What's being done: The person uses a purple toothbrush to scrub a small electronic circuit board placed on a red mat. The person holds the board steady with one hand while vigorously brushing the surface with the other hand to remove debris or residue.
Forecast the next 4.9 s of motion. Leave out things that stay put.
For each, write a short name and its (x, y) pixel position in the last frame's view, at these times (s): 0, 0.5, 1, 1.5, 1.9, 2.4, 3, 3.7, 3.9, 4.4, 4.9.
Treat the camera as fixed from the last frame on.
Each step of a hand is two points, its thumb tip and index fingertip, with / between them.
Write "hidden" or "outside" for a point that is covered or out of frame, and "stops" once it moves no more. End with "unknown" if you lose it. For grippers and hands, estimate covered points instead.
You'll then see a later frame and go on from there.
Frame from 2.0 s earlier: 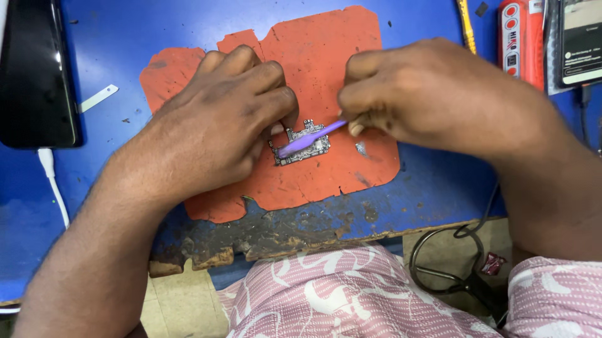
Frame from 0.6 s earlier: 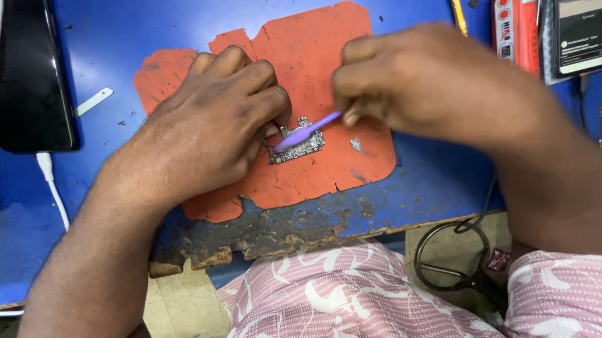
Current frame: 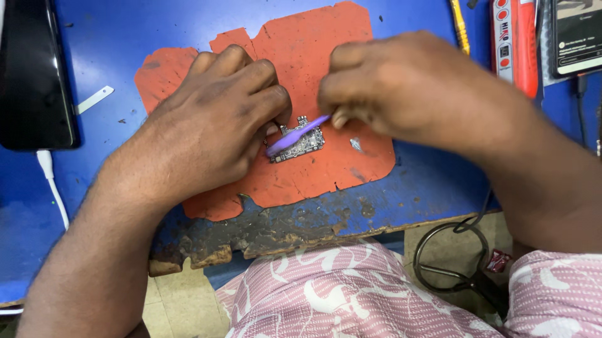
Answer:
purple toothbrush: (304, 130) (327, 120) (311, 128) (325, 117) (339, 111) (309, 131) (320, 123) (305, 133) (330, 117) (303, 126) (328, 113)
right hand: (353, 123)/(341, 111) (367, 102)/(365, 92) (358, 118)/(354, 105) (369, 103)/(370, 92) (382, 93)/(381, 86) (364, 132)/(357, 118) (362, 120)/(360, 104) (348, 137)/(354, 119) (370, 113)/(367, 97) (345, 133)/(353, 113) (367, 113)/(369, 93)

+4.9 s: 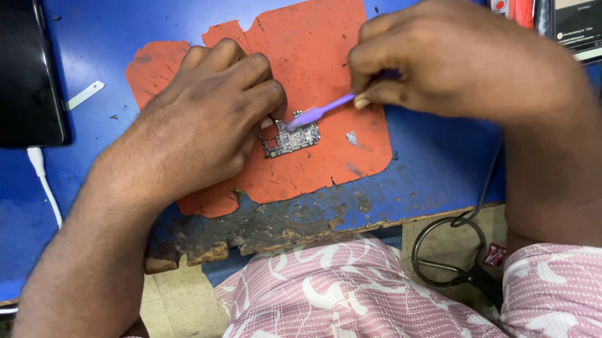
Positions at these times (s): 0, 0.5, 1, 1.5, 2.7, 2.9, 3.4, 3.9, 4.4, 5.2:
purple toothbrush: (325, 110) (305, 119) (323, 110) (308, 122) (322, 117) (298, 130) (326, 116) (312, 119) (323, 118) (309, 125)
right hand: (364, 109)/(367, 89) (347, 123)/(355, 105) (367, 109)/(364, 93) (352, 130)/(362, 108) (359, 116)/(365, 99) (339, 134)/(349, 114) (363, 117)/(367, 99) (353, 130)/(361, 104) (361, 123)/(360, 103) (359, 124)/(356, 111)

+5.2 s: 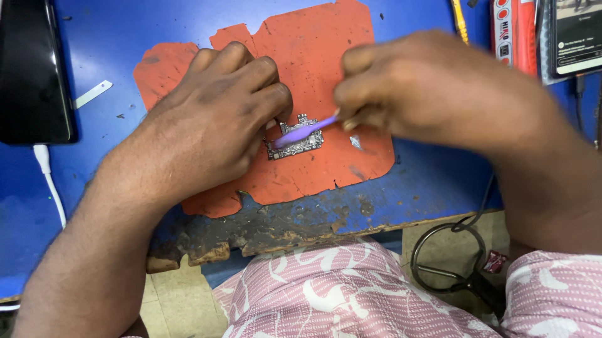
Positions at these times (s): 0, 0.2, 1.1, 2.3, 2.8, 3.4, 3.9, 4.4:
purple toothbrush: (312, 129) (317, 130) (302, 135) (330, 120) (303, 133) (331, 120) (305, 139) (338, 121)
right hand: (361, 128)/(359, 116) (368, 129)/(364, 124) (359, 137)/(350, 128) (372, 115)/(366, 106) (351, 137)/(347, 124) (371, 118)/(362, 106) (354, 141)/(351, 131) (380, 115)/(368, 103)

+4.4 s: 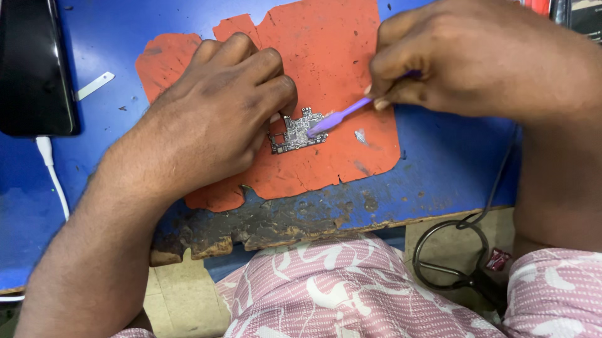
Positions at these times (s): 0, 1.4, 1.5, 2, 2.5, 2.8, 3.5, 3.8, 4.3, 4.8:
purple toothbrush: (344, 114) (324, 108) (304, 120) (333, 106) (311, 120) (325, 115) (319, 117) (316, 124) (325, 122) (319, 118)
left hand: (269, 115)/(281, 113) (257, 117)/(282, 108) (259, 114)/(283, 100) (257, 118)/(282, 111) (259, 124)/(281, 104) (256, 122)/(282, 109) (258, 126)/(282, 107) (256, 126)/(279, 108) stops
right hand: (388, 108)/(376, 96) (366, 106)/(359, 92) (362, 122)/(353, 115) (378, 101)/(370, 89) (370, 120)/(365, 116) (374, 112)/(360, 95) (370, 121)/(358, 107) (365, 125)/(353, 110) (371, 122)/(365, 111) (372, 122)/(359, 107)

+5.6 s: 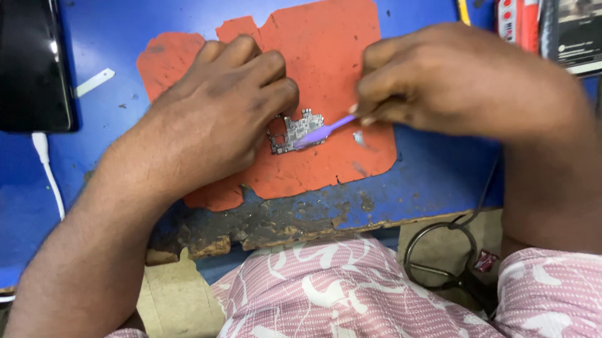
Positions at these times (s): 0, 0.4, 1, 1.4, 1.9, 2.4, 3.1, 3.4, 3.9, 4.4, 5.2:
purple toothbrush: (331, 128) (346, 114) (347, 110) (345, 106) (321, 121) (313, 122) (308, 135) (309, 136) (340, 115) (305, 129) (343, 110)
left hand: (258, 127)/(284, 108) (260, 128)/(281, 112) (264, 118)/(281, 103) (277, 115)/(285, 106) (259, 128)/(285, 109) (257, 124)/(284, 101) (267, 124)/(281, 109) (271, 128)/(281, 108) (264, 122)/(282, 110) (263, 119)/(281, 109) (272, 124)/(284, 115)
right hand: (380, 129)/(370, 119) (387, 107)/(377, 97) (393, 106)/(379, 100) (383, 97)/(373, 85) (368, 123)/(354, 113) (367, 124)/(346, 113) (365, 135)/(358, 124) (371, 135)/(359, 127) (380, 108)/(374, 97) (357, 132)/(354, 119) (384, 105)/(379, 94)

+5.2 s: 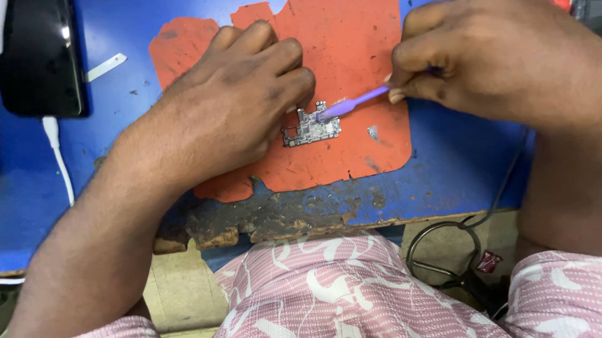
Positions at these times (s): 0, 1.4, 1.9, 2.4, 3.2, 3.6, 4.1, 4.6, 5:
purple toothbrush: (356, 101) (320, 115) (342, 110) (322, 117) (316, 134) (328, 129) (341, 126) (321, 118) (353, 105)
right hand: (399, 97)/(394, 85) (371, 119)/(366, 110) (389, 111)/(385, 99) (370, 116)/(362, 108) (375, 135)/(368, 125) (382, 133)/(382, 125) (383, 128)/(375, 116) (385, 120)/(376, 112) (396, 101)/(389, 91)

